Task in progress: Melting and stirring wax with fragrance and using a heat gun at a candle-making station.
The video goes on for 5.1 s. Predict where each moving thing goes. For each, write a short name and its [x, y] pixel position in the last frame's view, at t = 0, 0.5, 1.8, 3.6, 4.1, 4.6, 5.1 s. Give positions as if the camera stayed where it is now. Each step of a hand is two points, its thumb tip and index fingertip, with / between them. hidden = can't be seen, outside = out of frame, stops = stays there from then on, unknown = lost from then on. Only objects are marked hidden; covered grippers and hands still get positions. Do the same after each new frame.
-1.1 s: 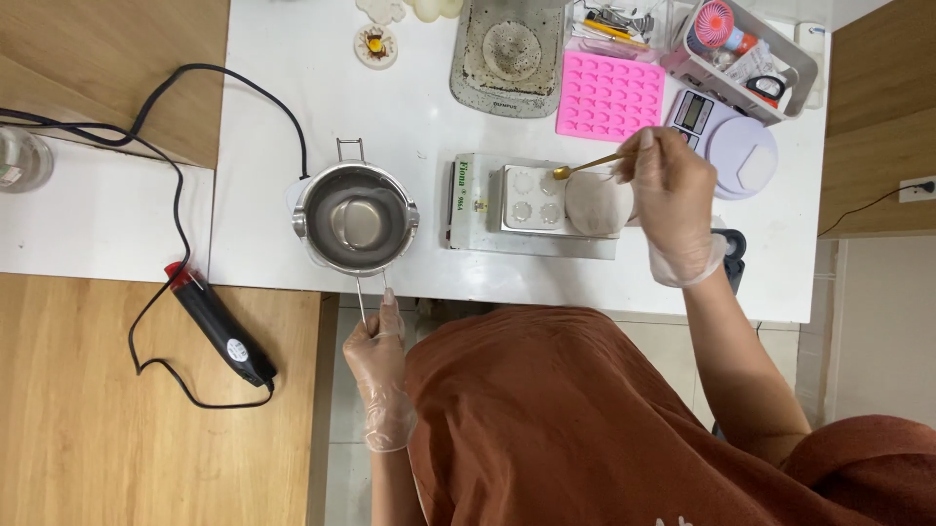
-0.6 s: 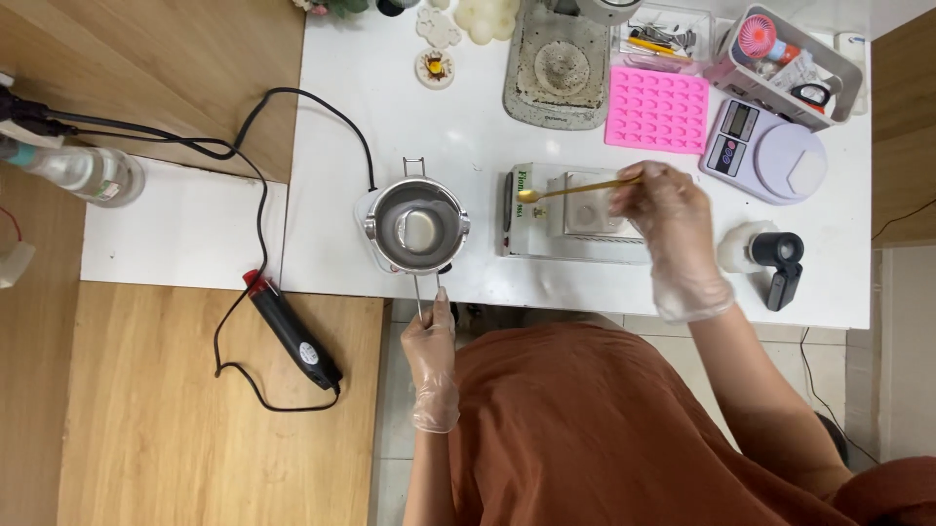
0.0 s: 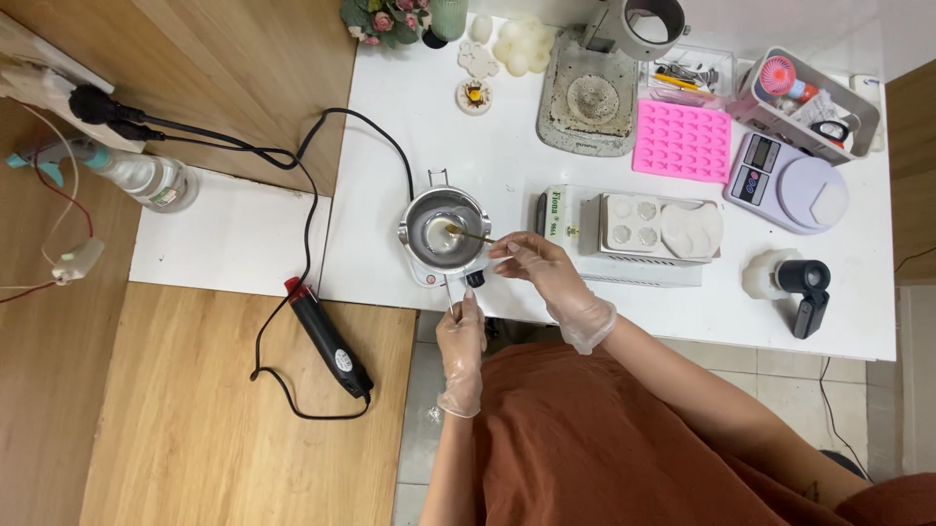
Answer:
gold long-handled spoon: [481, 238] [463, 235] [465, 192] [544, 184] stops
steel melting pot with wire handle: [445, 231] [443, 199] stops
left hand: [466, 291]/[478, 319] [417, 304]/[440, 308] [433, 263]/[472, 268] outside [791, 265]/[751, 306] [635, 297]/[623, 299] [643, 290]/[633, 293]
right hand: [514, 245]/[499, 246] [516, 259]/[501, 253] [492, 205]/[498, 212] [676, 309]/[662, 305] [723, 259]/[704, 260] [658, 256]/[641, 259] [659, 255]/[644, 260]

